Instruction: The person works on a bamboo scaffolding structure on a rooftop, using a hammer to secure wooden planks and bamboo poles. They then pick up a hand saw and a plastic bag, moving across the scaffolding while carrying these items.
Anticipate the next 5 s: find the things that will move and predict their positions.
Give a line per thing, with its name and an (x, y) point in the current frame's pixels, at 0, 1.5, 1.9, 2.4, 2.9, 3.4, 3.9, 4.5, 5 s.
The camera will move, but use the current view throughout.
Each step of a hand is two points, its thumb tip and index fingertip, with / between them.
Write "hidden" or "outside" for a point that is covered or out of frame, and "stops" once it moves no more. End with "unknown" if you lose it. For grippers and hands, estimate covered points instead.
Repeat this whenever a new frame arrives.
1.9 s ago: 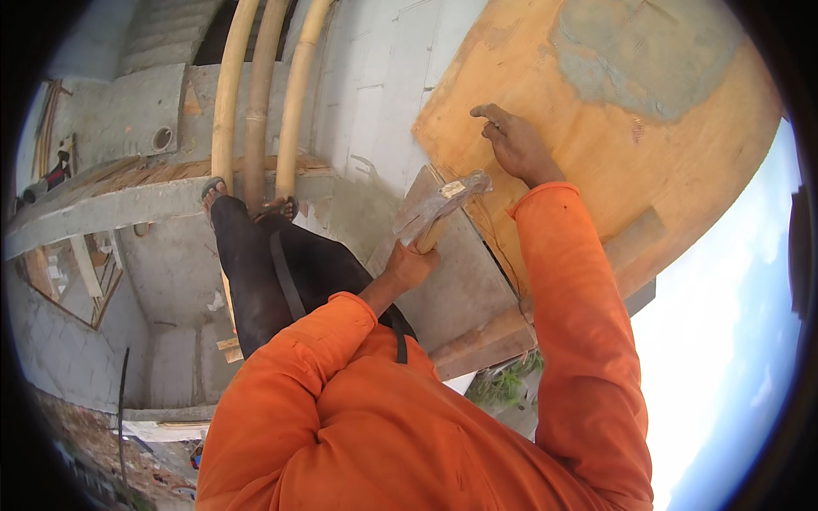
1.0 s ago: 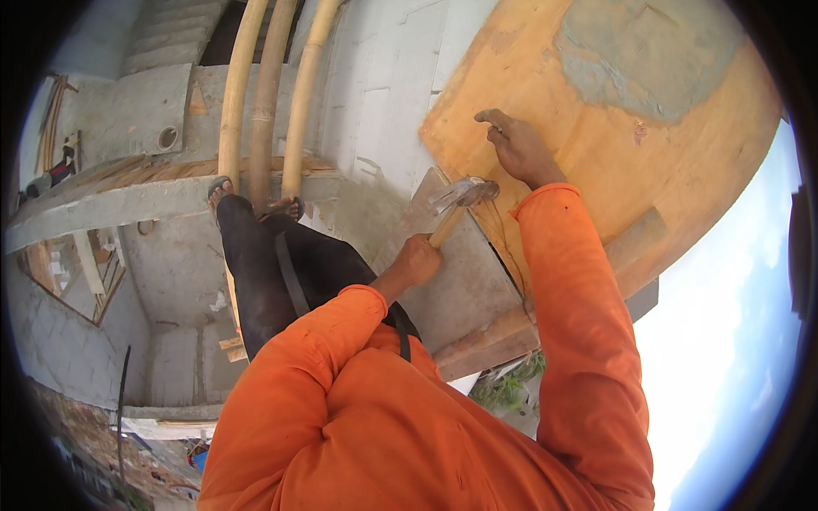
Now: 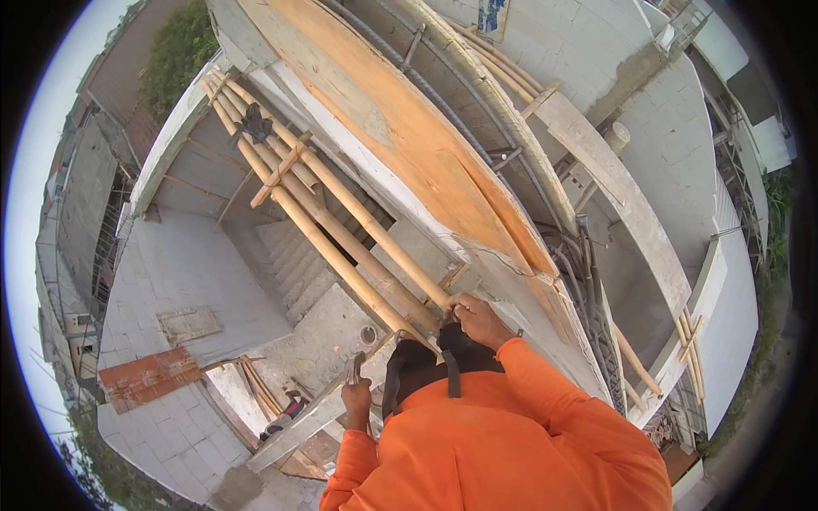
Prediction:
claw hammer with wooden handle: (357, 372) (335, 371) (331, 376) (347, 362) (373, 347) (377, 341) (362, 324) (412, 316) (401, 324)
metal pincers: (587, 249) (587, 249) (587, 249) (587, 249) (583, 242) (600, 248) (676, 298) (519, 292) (455, 293)
left hand: (367, 384)/(362, 386) (336, 388)/(333, 388) (327, 398)/(326, 395) (345, 384)/(343, 380) (377, 360)/(367, 363) (386, 353)/(379, 355) (368, 340)/(363, 338) (450, 310)/(424, 255) (414, 319)/(416, 286)
right hand: (459, 308)/(450, 304) (539, 282)/(552, 277) (612, 297)/(603, 292) (567, 272)/(588, 253) (570, 263)/(589, 244) (585, 248)/(592, 240) (662, 316)/(679, 288) (480, 326)/(483, 302) (452, 290)/(457, 267)

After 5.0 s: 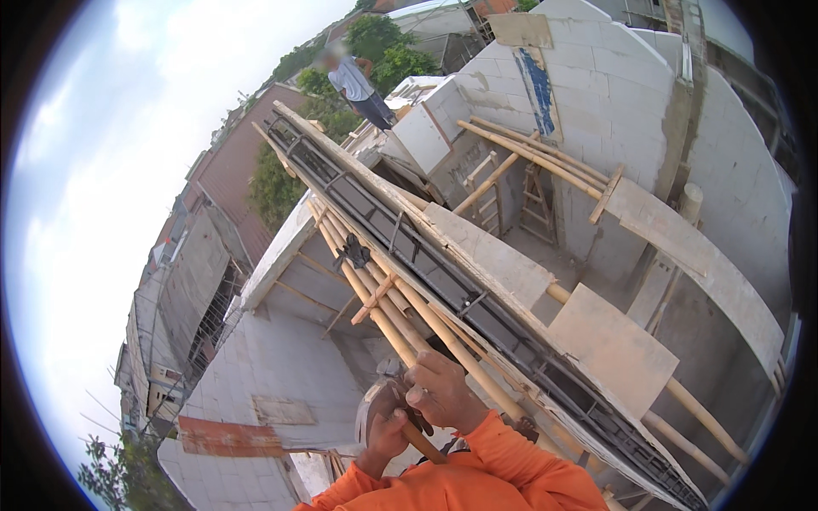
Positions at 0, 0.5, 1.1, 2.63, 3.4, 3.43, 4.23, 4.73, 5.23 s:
claw hammer with wooden handle: (394, 416) (375, 433) (388, 446) (403, 467) (353, 412) (356, 409) (353, 350) (336, 342) (327, 313)
metal pincers: (409, 399) (395, 423) (401, 436) (410, 454) (357, 390) (361, 388) (361, 344) (339, 330) (333, 305)
left hand: (398, 414)/(414, 394) (384, 439)/(382, 432) (403, 459)/(403, 458) (413, 489)/(410, 489) (361, 410)/(374, 410) (365, 408)/(375, 409) (355, 360)/(357, 361) (339, 348)/(337, 352) (333, 320)/(331, 324)
right hand: (400, 395)/(418, 383) (446, 314)/(442, 297) (459, 310)/(453, 292) (435, 271)/(435, 250) (495, 264)/(500, 261) (495, 263)/(500, 260) (492, 252)/(504, 241) (485, 268)/(499, 259) (376, 251)/(381, 244)

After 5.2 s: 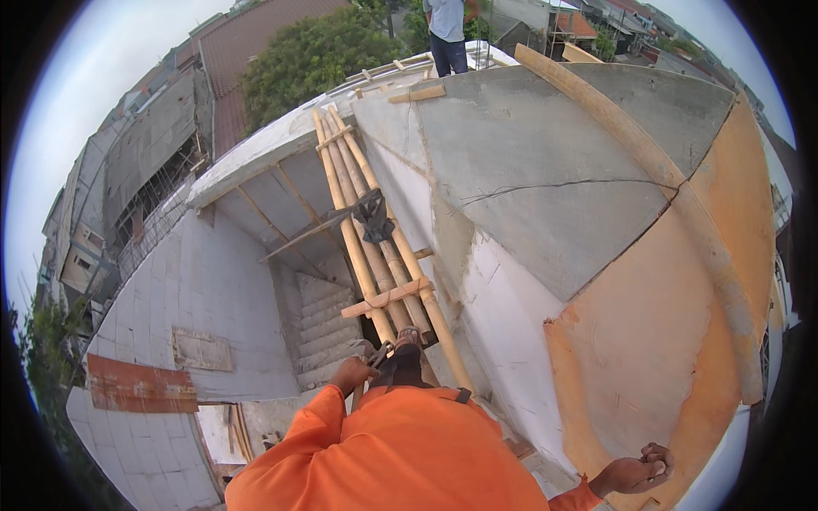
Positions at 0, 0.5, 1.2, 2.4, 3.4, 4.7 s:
claw hammer with wooden handle: (363, 358) (412, 300) (478, 297) outside (407, 509) outside
metal pincers: (381, 355) (438, 305) (498, 297) outside outside outside
left hand: (377, 378)/(363, 375) (418, 320)/(405, 318) (454, 319)/(469, 291) (641, 475)/(652, 482) outside outside
right hand: (661, 458)/(663, 447) (467, 327)/(470, 319) (477, 292)/(469, 282) outside (403, 503)/(398, 504) outside

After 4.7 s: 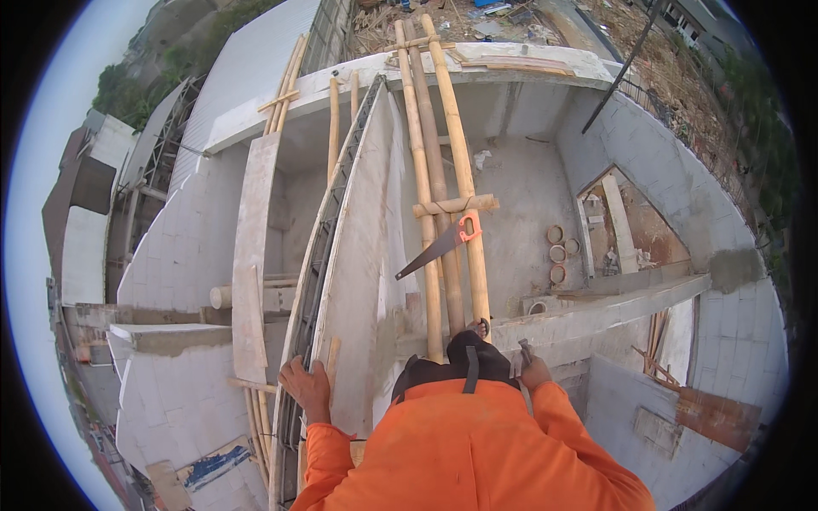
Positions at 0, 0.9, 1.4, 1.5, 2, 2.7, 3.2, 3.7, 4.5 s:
claw hammer with wooden handle: (525, 356) (500, 417) (508, 409) (504, 403) (519, 363) (552, 301) (530, 237) (512, 197) (511, 189)
metal pincers: (525, 347) (518, 376) (513, 392) (513, 395) hidden hidden hidden hidden hidden
hand saw with orange handle: (442, 244) (440, 243) (448, 256) (448, 264) (396, 250) (325, 258) (325, 266) (323, 267) (322, 272)
left hand: (313, 366)/(299, 359) (466, 247)/(461, 237) (473, 259)/(467, 261) (462, 274)/(459, 278) (385, 293)/(375, 279) (330, 291)/(325, 290) (329, 296)/(325, 300) (329, 297)/(326, 300) (327, 306)/(325, 315)
right hand: (521, 360)/(521, 362) (498, 415)/(501, 418) (506, 412)/(509, 406) (506, 401)/(510, 394) (516, 364)/(524, 367) (539, 304)/(549, 305) (520, 256)/(536, 254) (518, 215)/(528, 211) (513, 201)/(521, 199)

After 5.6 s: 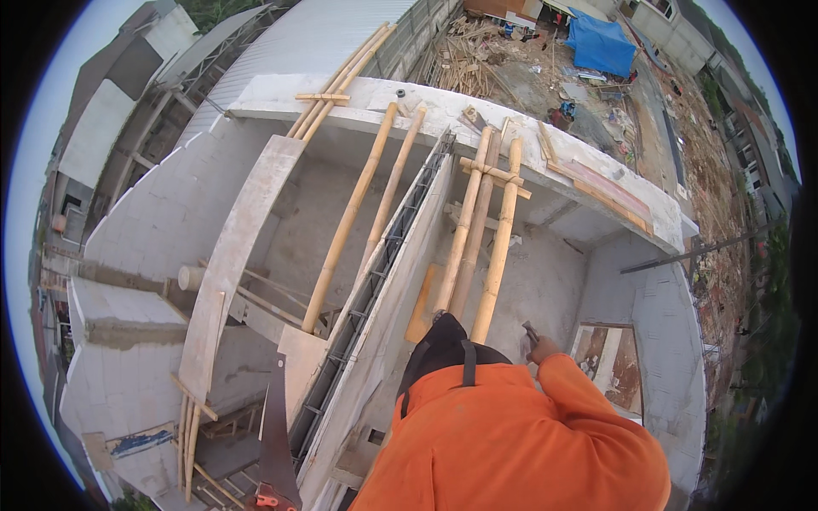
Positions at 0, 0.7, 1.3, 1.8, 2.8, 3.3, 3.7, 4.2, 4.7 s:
claw hammer with wooden handle: (532, 336) (544, 318) (553, 267) (570, 241) (555, 189) (553, 164) (554, 161) (549, 152) (529, 158)
hand saw with orange handle: (275, 450) (335, 305) (361, 237) (381, 227) (406, 182) (432, 117) (430, 116) (456, 93) (460, 82)
left hand: (268, 492)/(266, 491) (334, 344)/(328, 339) (360, 255)/(350, 256) (384, 240)/(379, 245) (411, 180)/(406, 183) (431, 112)/(426, 115) (430, 104)/(425, 106) (452, 81)/(448, 83) (456, 69)/(451, 70)
right hand: (528, 359)/(535, 347) (540, 336)/(551, 329) (548, 277)/(556, 278) (564, 252)/(571, 250) (551, 194)/(556, 198) (548, 169)/(551, 169) (546, 163)/(548, 165) (541, 148)/(542, 156) (523, 157)/(526, 160)

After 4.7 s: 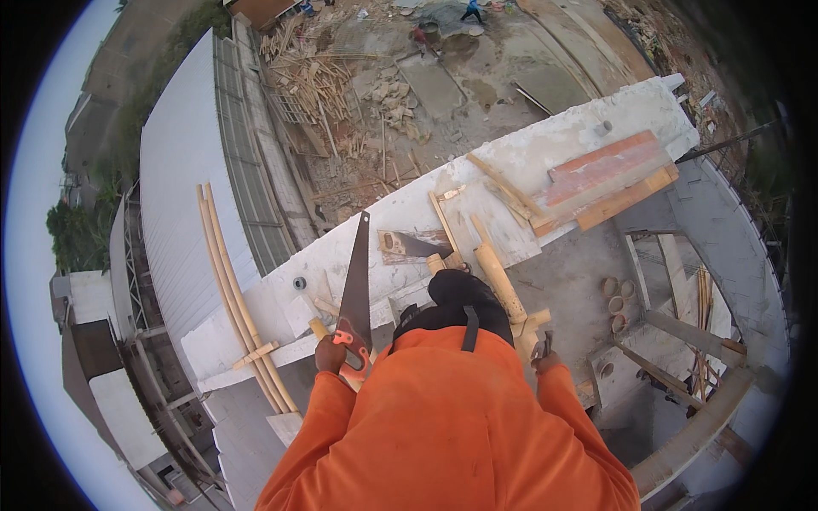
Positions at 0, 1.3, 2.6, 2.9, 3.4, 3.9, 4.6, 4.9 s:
claw hammer with wooden handle: (541, 350) (496, 271) (468, 289) (477, 292) (466, 289) (459, 263) (453, 267) (462, 265)
metal pincers: hidden (533, 280) (489, 302) (495, 305) (487, 302) (478, 271) (480, 271) (485, 270)
hand saw with orange handle: (355, 300) (442, 181) (482, 239) stops
bunch of short wooden strips: (506, 203) (506, 203) (514, 206) (516, 209) (495, 210) (463, 220) (476, 238) (477, 236)
left hand: (342, 341)/(336, 339) (408, 172)/(411, 168) (499, 207)/(508, 203) (510, 208)/(518, 204) (488, 215)/(491, 209) (463, 221)/(470, 229) (484, 247)/(490, 247) (486, 239)/(489, 244)
right hand: (534, 361)/(539, 358) (510, 266)/(518, 267) (468, 285)/(477, 291) (478, 285)/(484, 299) (479, 292)/(471, 290) (457, 258)/(460, 260) stops

